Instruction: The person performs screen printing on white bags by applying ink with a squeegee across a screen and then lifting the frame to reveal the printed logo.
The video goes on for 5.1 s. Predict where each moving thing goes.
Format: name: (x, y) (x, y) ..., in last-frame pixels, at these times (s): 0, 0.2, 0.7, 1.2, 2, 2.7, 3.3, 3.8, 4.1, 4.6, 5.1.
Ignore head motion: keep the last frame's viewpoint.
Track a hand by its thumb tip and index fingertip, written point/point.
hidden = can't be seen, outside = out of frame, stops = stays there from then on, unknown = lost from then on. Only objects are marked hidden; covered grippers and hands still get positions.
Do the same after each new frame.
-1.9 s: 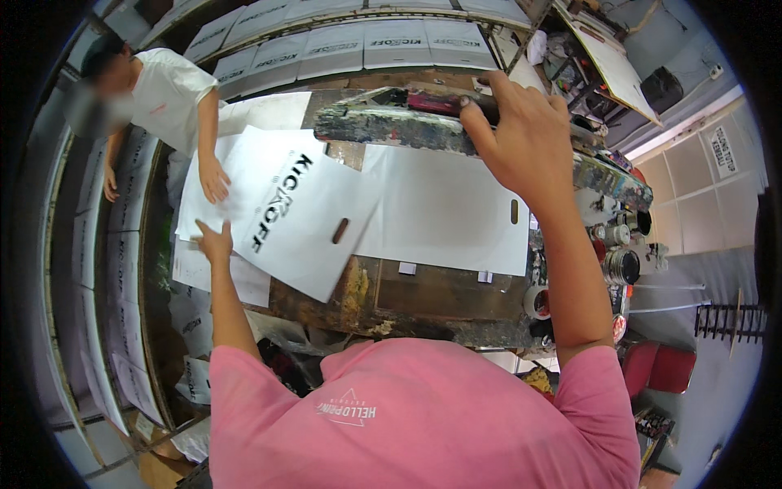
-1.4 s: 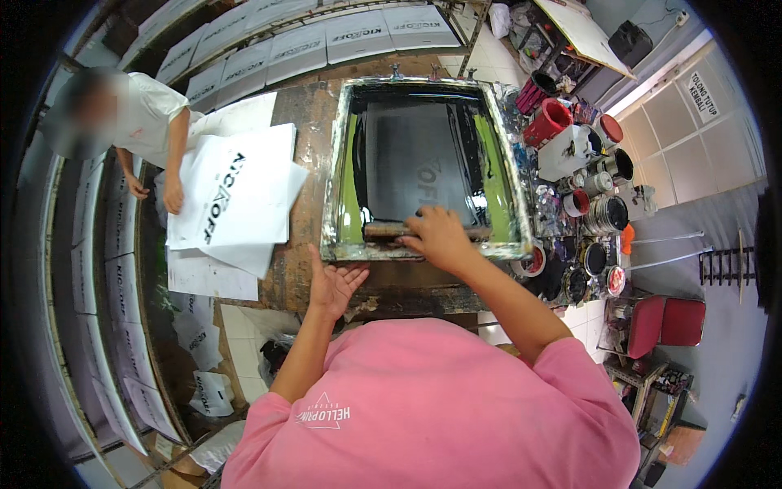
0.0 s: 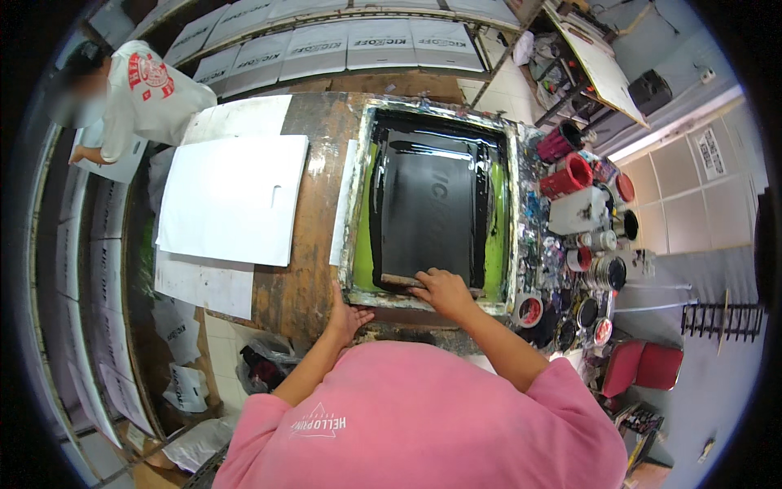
ink-stained screen printing frame: (430, 205) (435, 203) (461, 162) (464, 147) (477, 145) (443, 204) (432, 208) stops
wooden squeegee: (430, 286) (435, 288) (482, 155) (487, 130) (491, 127) (448, 268) (439, 134) (436, 150) (432, 246) (424, 293) (432, 179)
white plastic bag: (428, 224) (428, 224) (428, 224) (428, 224) (306, 220) (214, 219) (214, 219) (214, 219) (214, 219) hidden hidden
left hand: (332, 280)/(360, 290) (327, 278)/(358, 281) (376, 260)/(354, 222) (391, 273)/(358, 245) (234, 260)/(215, 248) (317, 271)/(359, 269) (333, 291)/(362, 305) (332, 299)/(365, 312) (330, 296)/(362, 304) (323, 278)/(361, 293) (326, 287)/(363, 302)
right hand: (411, 289)/(421, 279) (414, 297)/(422, 281) (458, 159)/(480, 145) (465, 125)/(486, 121) (463, 125)/(488, 121) (431, 273)/(431, 254) (431, 142)/(425, 127) (421, 159)/(421, 145) (419, 259)/(417, 234) (404, 304)/(408, 288) (416, 190)/(417, 171)

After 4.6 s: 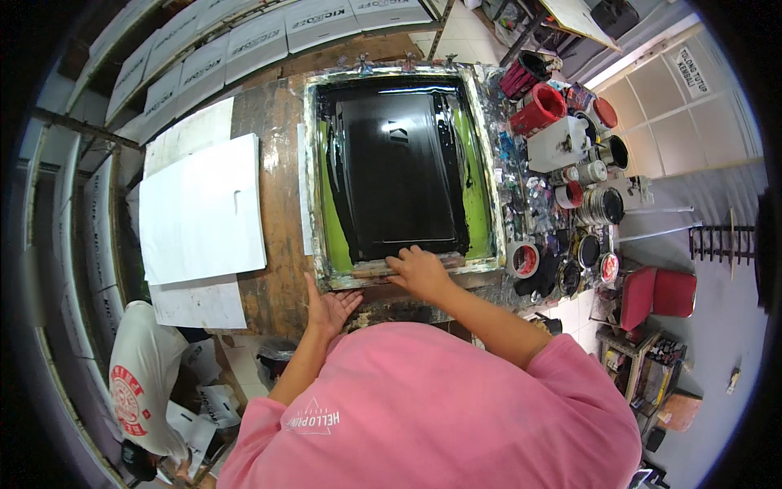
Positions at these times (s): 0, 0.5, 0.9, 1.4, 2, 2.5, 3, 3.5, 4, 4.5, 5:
ink-stained screen printing frame: (401, 174) (401, 174) (401, 174) (404, 170) (411, 106) (415, 100) (414, 100) (403, 92) (345, 109) (418, 91) (424, 119)
wooden squeegee: (409, 264) (394, 143) (398, 138) (429, 244) (423, 82) (426, 72) (416, 76) (403, 77) (396, 111) (428, 91) (435, 108)
white plastic bag: (391, 269) (391, 269) (391, 269) (391, 269) (391, 269) (422, 228) (298, 218) (186, 444) stops
left hand: (303, 272)/(347, 277) (310, 279)/(352, 285) (316, 275)/(354, 280) (273, 283)/(321, 265) (372, 261)/(334, 238) (339, 200)/(319, 181) (241, 281)/(217, 271) (391, 298)/(363, 248) (642, 408)/(669, 385) (648, 428)/(670, 406) (579, 485)/(606, 463)
right hand: (391, 280)/(392, 262) (381, 158)/(376, 139) (378, 149)/(384, 137) (401, 256)/(409, 233) (393, 91)/(422, 75) (381, 77)/(416, 65) (385, 80)/(417, 60) (383, 85)/(413, 62) (388, 124)/(408, 83) (406, 103)/(440, 81) (383, 115)/(414, 92)

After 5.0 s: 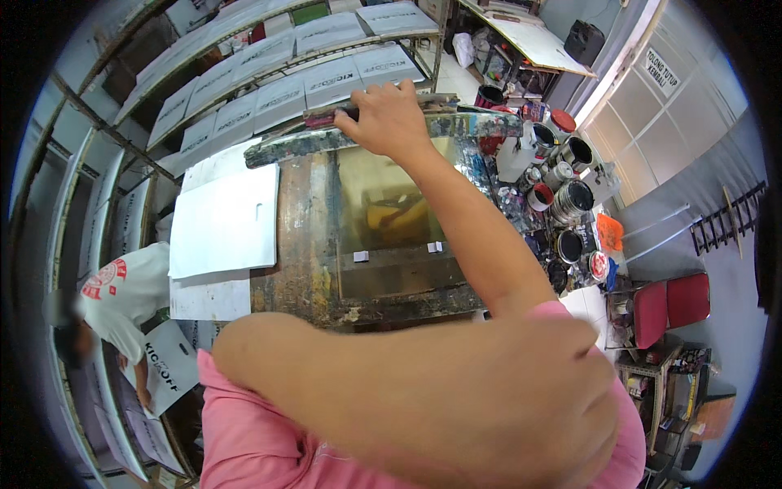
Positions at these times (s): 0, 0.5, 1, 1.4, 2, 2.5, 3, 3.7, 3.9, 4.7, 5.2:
ink-stained screen printing frame: (381, 127) (370, 127) (362, 118) (353, 111) (342, 104) (346, 107) stops
wooden squeegee: (376, 110) (361, 109) (358, 101) (360, 92) stops
white plastic bag: (225, 220) (225, 220) (225, 220) (225, 220) (225, 220) (215, 227) (210, 223) (218, 222) (216, 225) (206, 223) (210, 228)
left hand: (555, 394)/(581, 353) (472, 464)/(499, 414) (291, 301)/(284, 288) (278, 226)/(266, 223) (276, 220)/(261, 218) (272, 216)/(258, 220) (260, 210)/(254, 220) (278, 220)/(261, 218) (274, 221)/(259, 219) (254, 210)/(255, 218) (256, 216)/(247, 221)
right hand: (342, 115)/(365, 104) (334, 114)/(356, 101) (341, 104)/(361, 93) (350, 95)/(365, 84) (341, 90)/(359, 78) stops

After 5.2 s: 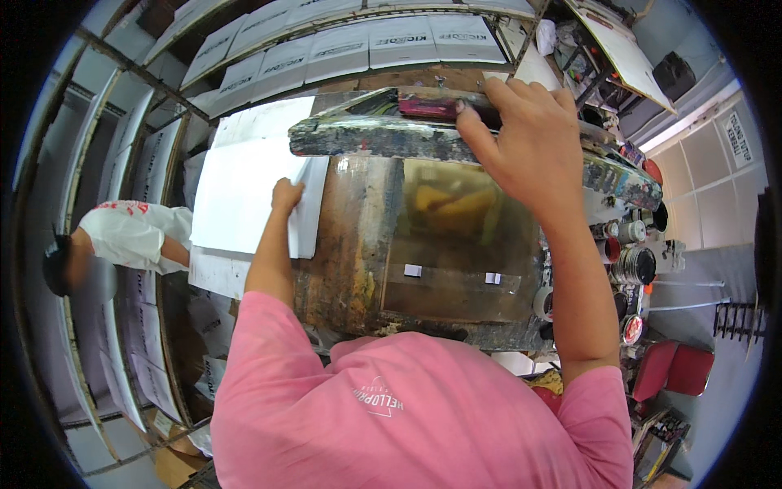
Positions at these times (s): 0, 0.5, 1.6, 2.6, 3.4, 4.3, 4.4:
ink-stained screen printing frame: (474, 138) (481, 143) (464, 140) (480, 138) (549, 161) (495, 144) (495, 146)
wooden squeegee: (489, 112) (494, 118) (490, 109) (490, 110) (498, 127) (494, 119) (492, 116)
white plastic bag: (247, 196) (233, 183) (430, 219) (455, 210) (489, 216) (466, 225) (469, 225)
left hand: (303, 184)/(291, 186) (266, 170)/(257, 177) (522, 213)/(520, 209) (395, 214)/(362, 193) (359, 184)/(351, 188) (375, 182)/(361, 189) (378, 182)/(364, 189)
right hand: (467, 112)/(493, 96) (457, 112)/(484, 104) (479, 111)/(499, 101) (470, 111)/(496, 102) (431, 132)/(466, 127) (467, 110)/(496, 113) (470, 108)/(499, 113)

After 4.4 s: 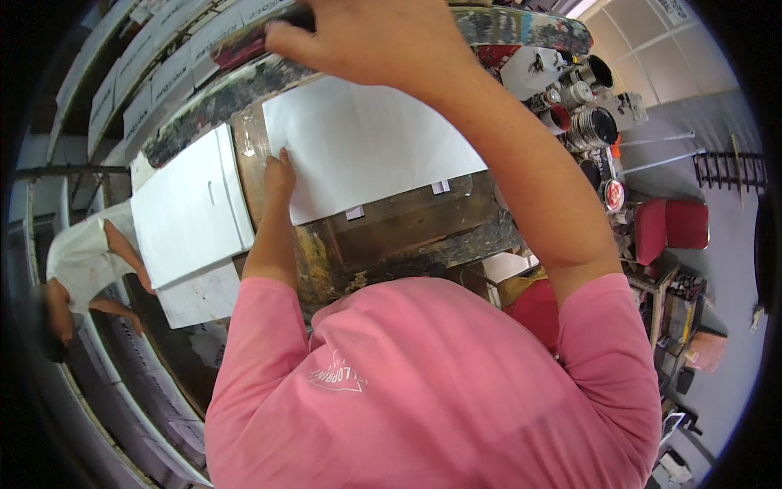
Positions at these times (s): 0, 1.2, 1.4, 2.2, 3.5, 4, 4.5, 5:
ink-stained screen printing frame: (354, 49) (342, 34) (346, 45) (364, 119) (374, 130) (374, 130) (364, 72) (347, 44)
wooden squeegee: (320, 18) (303, 11) (313, 12) (393, 182) (334, 61) (364, 128) (353, 66) (306, 2)
white plastic bag: (369, 144) (339, 143) (337, 166) stops
left hand: (284, 148)/(276, 162) (291, 152)/(273, 161) (299, 197)/(277, 196) (257, 252)/(306, 231) (294, 252)/(346, 252) (281, 260)/(333, 245) (175, 246)/(236, 167) (355, 218)/(312, 200)
right hand: (283, 23)/(332, 12) (276, 5)/outside (278, 19)/(335, 7) (371, 199)/(380, 179) (318, 69)/(330, 61) (349, 146)/(350, 129) (308, 86)/(329, 62) (272, 20)/(310, 0)

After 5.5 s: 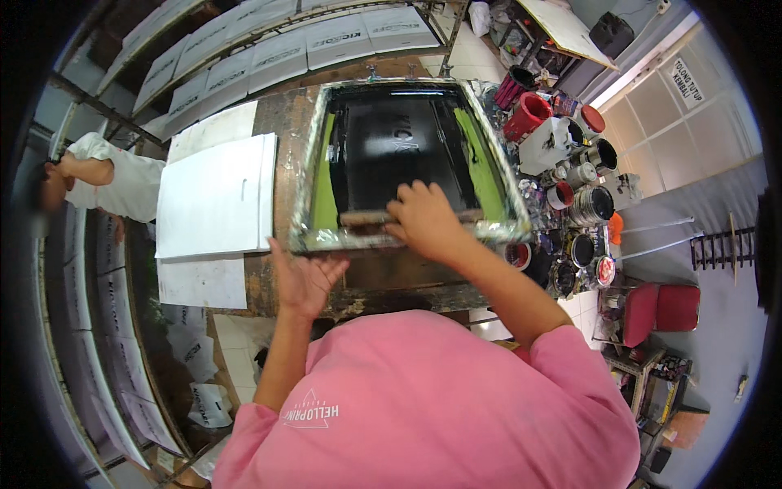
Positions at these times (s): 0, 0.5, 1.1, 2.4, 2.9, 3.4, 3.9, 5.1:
ink-stained screen printing frame: (403, 161) (404, 176) (404, 176) (407, 81) (409, 88) (409, 78) (411, 77) (402, 171)
wooden squeegee: (409, 218) (404, 216) (389, 100) (397, 44) (394, 55) (391, 48) (385, 45) (406, 252)
white plastic bag: (387, 179) (387, 179) (387, 179) (387, 179) (387, 179) (391, 162) (256, 215) (237, 212)
left hand: (263, 237)/(320, 235) (312, 254)/(347, 264) (301, 263)/(352, 281) (363, 252)/(329, 229) (371, 253)/(336, 227) (321, 199)/(312, 186) (211, 283)/(196, 277) (313, 254)/(349, 263)
right hand: (389, 230)/(393, 207) (390, 231)/(387, 210) (374, 109)/(380, 102) (370, 45)/(397, 44) (361, 53)/(389, 50) (362, 48)/(390, 44) (367, 46)/(393, 45) (394, 266)/(392, 244)

